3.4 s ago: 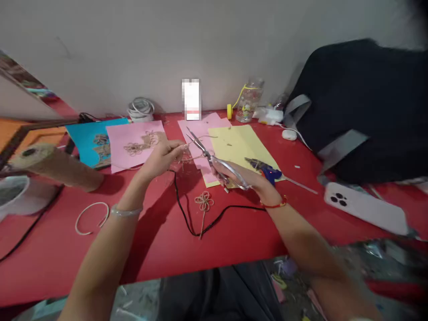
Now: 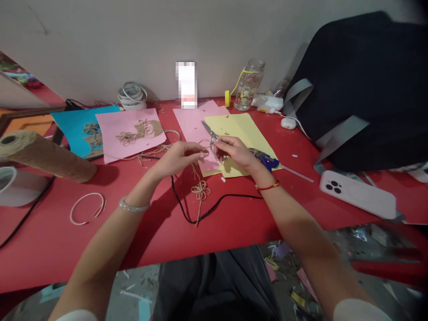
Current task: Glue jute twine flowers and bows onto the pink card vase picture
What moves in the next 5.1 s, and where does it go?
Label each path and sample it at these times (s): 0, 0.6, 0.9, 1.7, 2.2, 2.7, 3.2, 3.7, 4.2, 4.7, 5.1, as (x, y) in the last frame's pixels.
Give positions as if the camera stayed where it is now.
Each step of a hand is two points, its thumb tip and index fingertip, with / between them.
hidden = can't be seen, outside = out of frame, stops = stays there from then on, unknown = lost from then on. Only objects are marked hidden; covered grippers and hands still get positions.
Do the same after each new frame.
silver scissors: (213, 136) (213, 136) (213, 136) (215, 139) (214, 127) (213, 144) (211, 148) (209, 148) (207, 146) (200, 140) (203, 144)
blue hot glue gun: (265, 160) (261, 159) (252, 161) (270, 156) (270, 156) (270, 156) (270, 156) (270, 156) (270, 156) (270, 156) (267, 154)
long loose jute twine strand: (196, 160) (193, 164) (183, 154) (177, 157) (176, 155) (175, 154) (175, 154) (176, 153) (175, 151) (171, 153) (171, 153)
short cut jute twine piece: hidden hidden hidden hidden hidden hidden hidden hidden hidden (171, 127) (186, 149)
left hand: (204, 152)/(205, 152) (204, 159)/(200, 161) (197, 170)/(196, 172) (188, 141)/(188, 146) (186, 141)/(188, 145) (182, 130)/(186, 135) (183, 132)/(187, 135) (185, 137)/(189, 141) (181, 136)/(183, 143) (173, 129)/(174, 137) (189, 151)/(186, 151)
right hand: (214, 137)/(219, 150) (255, 173)/(268, 179) (261, 171)/(265, 173) (226, 145)/(234, 144) (211, 137)/(219, 137) (207, 145)/(217, 161) (208, 146)/(214, 165) (207, 143)/(212, 164) (207, 137)/(211, 163) (202, 143)/(206, 151) (256, 158)/(270, 157)

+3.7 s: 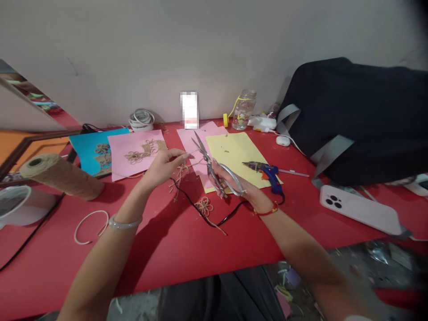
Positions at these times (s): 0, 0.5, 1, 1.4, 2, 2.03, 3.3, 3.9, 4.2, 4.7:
silver scissors: (212, 166) (210, 164) (203, 158) (206, 161) stops
blue hot glue gun: (267, 171) (267, 171) (267, 171) (265, 170) (257, 177) (255, 179) (235, 205) stops
short cut jute twine piece: hidden hidden (177, 146) (190, 167) (190, 193) stops
left hand: (190, 156)/(193, 159) (186, 155)/(187, 161) (180, 149)/(179, 155) (193, 168)/(190, 168) (191, 200)/(189, 206) (191, 200)/(188, 206) (191, 203)/(188, 210) stops
right hand: (210, 161)/(215, 181) (210, 156)/(214, 180) (205, 161)/(209, 168) (256, 174)/(270, 173) (268, 190)/(259, 190) (266, 193)/(256, 191) (233, 217)/(239, 222) (234, 219)/(240, 224) (236, 219)/(238, 223) (233, 220)/(234, 222)

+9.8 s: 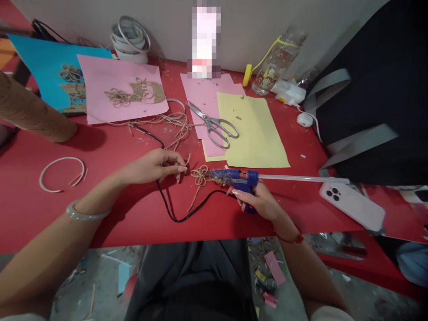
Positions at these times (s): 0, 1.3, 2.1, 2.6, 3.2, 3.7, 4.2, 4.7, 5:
blue hot glue gun: (240, 179) (240, 180) (243, 180) (273, 165) (283, 167) stops
short cut jute twine piece: (188, 160) (187, 159) (188, 160) (187, 160) (206, 167) (213, 161) (206, 168) stops
left hand: (188, 169)/(183, 177) (188, 169)/(183, 176) (189, 169)/(182, 176) (189, 170)/(182, 175) (209, 168)/(200, 170) (212, 163)/(208, 165) (205, 168)/(201, 167) (207, 173)/(201, 168) (208, 175)/(202, 169)
right hand: (231, 190)/(229, 193) (230, 191)/(232, 196) (232, 191)/(231, 194) (264, 171)/(260, 185) (259, 171)/(252, 168) (214, 161)/(219, 164) (210, 168)/(216, 170) stops

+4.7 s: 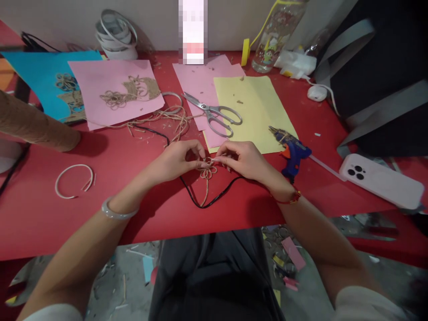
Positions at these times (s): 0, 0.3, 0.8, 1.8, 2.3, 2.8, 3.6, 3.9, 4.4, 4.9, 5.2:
short cut jute twine piece: (210, 160) (210, 160) (209, 160) (209, 159) (209, 156) (213, 158) (220, 159) (216, 159) (213, 161) (215, 165) (217, 164)
left hand: (210, 165)/(205, 160) (212, 166)/(205, 161) (213, 166)/(205, 160) (211, 166)/(204, 162) (210, 158)/(207, 153) (215, 162)/(215, 158) (216, 160)/(215, 159) (214, 158)/(213, 159) (214, 161)/(214, 158) (221, 164)/(214, 165) (222, 165)/(214, 164)
right hand: (214, 159)/(218, 161) (213, 158)/(217, 161) (212, 157)/(216, 160) (212, 156)/(215, 159) (210, 157)/(213, 159) (212, 158)/(215, 159) (224, 159)/(220, 154) (221, 160)/(220, 159) (219, 165)/(218, 167) stops

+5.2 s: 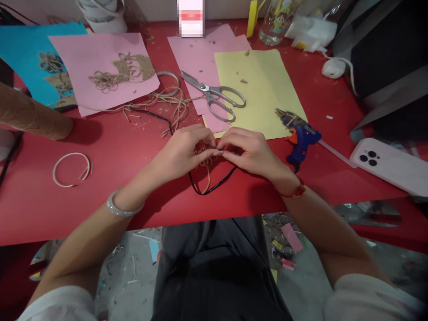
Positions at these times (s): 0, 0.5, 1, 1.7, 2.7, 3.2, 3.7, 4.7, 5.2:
short cut jute twine piece: (217, 150) (216, 148) (211, 150) (209, 153) (209, 151) stops
left hand: (222, 151)/(213, 150) (220, 148)/(213, 150) (215, 151)/(212, 154) (210, 154)/(204, 152) (208, 153)/(205, 149) (207, 154)/(206, 150) (207, 153)/(206, 150) (204, 146)/(204, 146) (204, 151)/(204, 149)
right hand: (217, 152)/(218, 153) (216, 151)/(218, 153) (215, 152)/(215, 155) (214, 154)/(213, 158) (214, 154)/(211, 158) (213, 155)/(211, 158) (217, 142)/(219, 145) (214, 148)/(222, 152) (211, 156)/(221, 157)

